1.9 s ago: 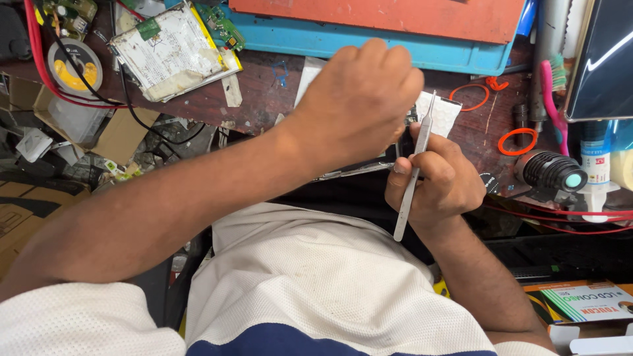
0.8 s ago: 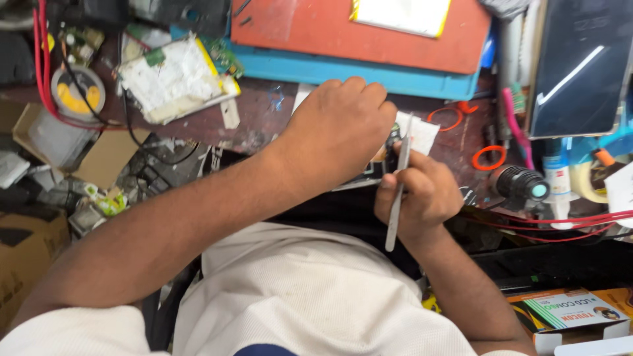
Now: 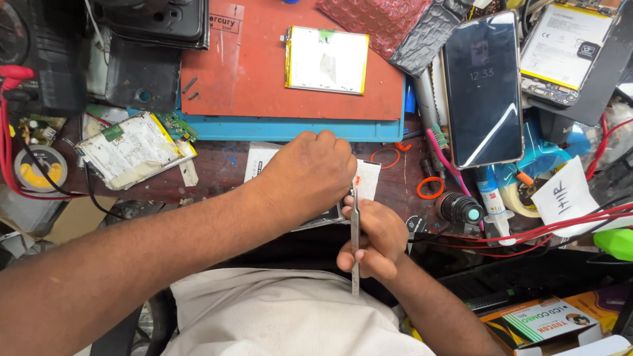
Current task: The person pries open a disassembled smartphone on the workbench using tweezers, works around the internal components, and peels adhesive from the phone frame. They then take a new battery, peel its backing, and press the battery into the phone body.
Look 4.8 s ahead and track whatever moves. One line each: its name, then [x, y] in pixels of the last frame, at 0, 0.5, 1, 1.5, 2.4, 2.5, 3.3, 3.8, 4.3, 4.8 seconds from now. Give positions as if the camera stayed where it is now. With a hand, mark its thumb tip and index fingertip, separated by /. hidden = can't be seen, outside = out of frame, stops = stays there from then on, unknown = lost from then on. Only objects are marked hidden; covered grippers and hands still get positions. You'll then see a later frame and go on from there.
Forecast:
disassembled smartphone: [324, 212] [304, 195] [299, 194] [313, 194] [313, 213] [313, 214] [309, 200] [301, 187] [333, 244] [329, 250]
metal tweezers: [355, 237] [363, 235] [399, 214] [407, 213] [392, 261] [389, 265] [444, 261] [283, 44] [328, 43] hidden
left hand: [332, 182]/[328, 175] [290, 164]/[277, 163] [249, 183]/[244, 160] [296, 182]/[292, 180] [302, 186]/[301, 184] [308, 182]/[301, 182] [306, 230]/[314, 217] [297, 222]/[295, 219] [305, 287]/[303, 277] [325, 242]/[302, 180]
right hand: [336, 264]/[370, 247] [343, 248]/[378, 234] [381, 198]/[395, 193] [392, 193]/[407, 170] [358, 222]/[364, 217] [358, 227]/[364, 223] [423, 245]/[440, 218] [295, 79]/[300, 48] [369, 242]/[360, 204] [374, 250]/[363, 217]

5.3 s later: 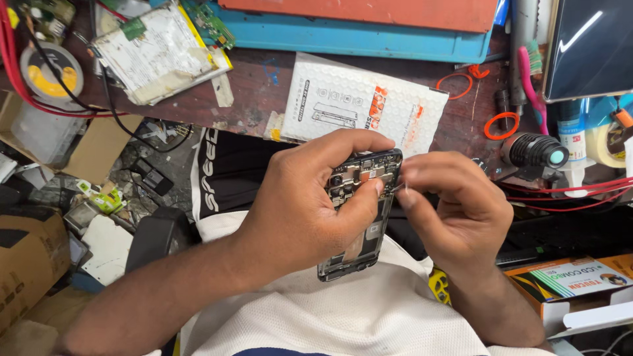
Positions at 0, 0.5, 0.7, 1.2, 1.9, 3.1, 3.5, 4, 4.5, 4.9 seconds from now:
disassembled smartphone: [360, 215] [355, 215] [358, 215] [366, 199] [359, 222] [367, 204] [364, 207] [371, 211] [371, 211] [363, 225]
left hand: [373, 184]/[382, 148] [370, 178]/[378, 133] [369, 183]/[378, 139] [383, 187]/[395, 142] [373, 188]/[388, 143] [386, 191]/[379, 154] [374, 207]/[375, 166] [377, 216]/[375, 164] [379, 216]/[376, 160] [381, 224]/[368, 188]
right hand: [411, 193]/[417, 170] [426, 205]/[431, 178] [409, 214]/[407, 161] [404, 204]/[395, 178] [400, 214]/[393, 187] [397, 208]/[398, 189] [396, 215]/[395, 195] [398, 211]/[391, 198] [402, 210]/[392, 196] [397, 228]/[398, 203]

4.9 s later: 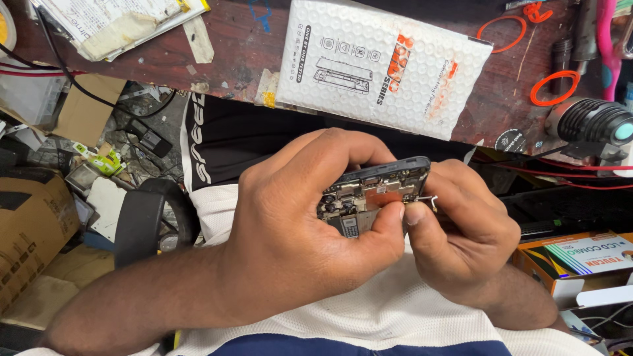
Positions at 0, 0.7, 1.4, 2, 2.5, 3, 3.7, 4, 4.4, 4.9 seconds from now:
disassembled smartphone: [371, 203] [365, 210] [358, 218] [356, 214] [351, 204] [364, 244] [382, 227] [386, 222] [383, 211] [384, 203]
left hand: [394, 206]/[380, 163] [398, 219]/[363, 187] [378, 223]/[350, 193] [370, 215]/[347, 188] [368, 203]/[348, 170] [382, 251]/[404, 182] [363, 232]/[368, 217] [365, 246]/[362, 234] [379, 243]/[374, 233] [371, 234]/[377, 212]
right hand: [410, 204]/[412, 175] [403, 220]/[413, 192] [395, 229]/[407, 200] [397, 226]/[409, 204] [392, 212]/[398, 184] [417, 223]/[409, 206] [403, 214]/[400, 195] [402, 220]/[395, 207] stops

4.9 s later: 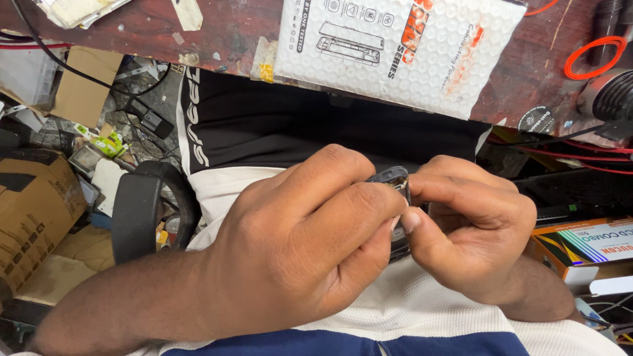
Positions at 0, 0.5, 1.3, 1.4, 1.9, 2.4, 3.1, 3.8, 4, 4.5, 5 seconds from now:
disassembled smartphone: [396, 188] [392, 182] [398, 236] [398, 236] [399, 243] [399, 241] [397, 231] [405, 202] [405, 215] [402, 217] [372, 234]
left hand: [382, 222]/[390, 199] [389, 222]/[398, 197] [395, 213]/[406, 195] [395, 214]/[409, 195] [393, 228]/[416, 204] [377, 219]/[407, 199] [377, 219]/[396, 193] [390, 229]/[401, 213] [381, 241]/[408, 230] [391, 230]/[390, 213] [399, 241]/[389, 206]
right hand: [409, 209]/[407, 189] [402, 208]/[400, 188] [404, 212]/[395, 195] [401, 211]/[394, 195] [400, 220]/[412, 214] [406, 222]/[413, 219] [410, 209]/[413, 217] [403, 215]/[410, 216] [409, 223]/[416, 220] [403, 230]/[410, 217] [413, 234]/[418, 218]

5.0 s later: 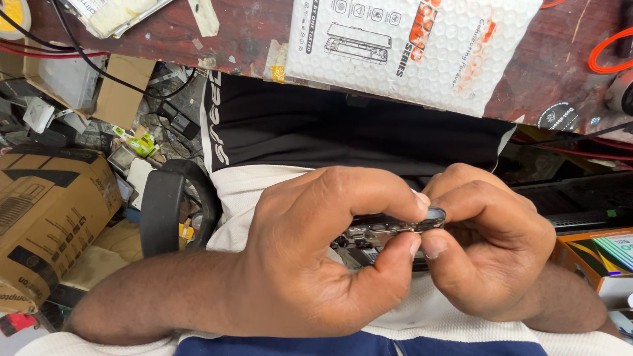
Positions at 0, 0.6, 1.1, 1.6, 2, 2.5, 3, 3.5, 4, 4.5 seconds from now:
disassembled smartphone: [384, 233] [379, 238] [384, 242] [394, 248] [470, 234] [484, 235] [447, 233] [417, 255] [394, 269] [346, 219]
left hand: [409, 240]/[397, 205] [412, 250]/[416, 210] [416, 257]/[402, 223] [421, 248]/[402, 228] [434, 261]/[438, 237] [444, 263]/[437, 251] [429, 252]/[430, 227] [413, 261]/[391, 245] [384, 263]/[361, 253] [364, 214]/[345, 186]
right hand: [427, 234]/[433, 218] [435, 243]/[436, 227] [449, 247]/[427, 225] [454, 242]/[441, 210] [466, 247]/[460, 214] [477, 243]/[470, 218] [449, 240]/[457, 201] [422, 260]/[433, 226] [394, 267]/[397, 234] [390, 225]/[384, 192]

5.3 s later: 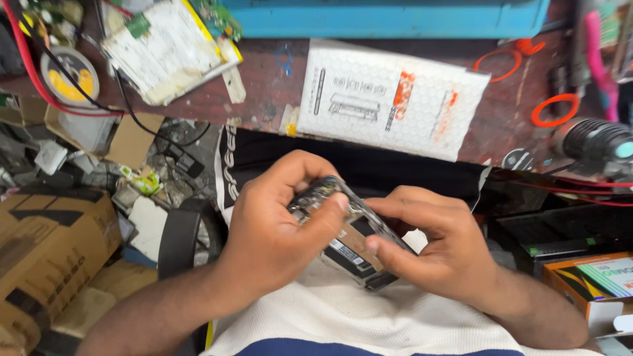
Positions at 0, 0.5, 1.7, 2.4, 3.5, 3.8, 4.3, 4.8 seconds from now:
disassembled smartphone: [351, 233] [403, 152] [402, 123] stops
pink bubble pouch: hidden outside outside outside [357, 50] [342, 50] [330, 53] [358, 52]
dark blue phone back cover: hidden hidden hidden hidden [364, 50] [365, 25] outside outside
left hand: [341, 200]/[334, 190] [348, 114]/[353, 97] [368, 147]/[359, 107] [394, 124]/[345, 3] [370, 106]/[303, 16] [366, 98]/[300, 25] [358, 80]/[306, 32] [333, 83]/[276, 31]
right hand: [372, 244]/[365, 204] [422, 175]/[470, 101] outside outside [412, 77]/[412, 49] [414, 50]/[430, 38] outside outside

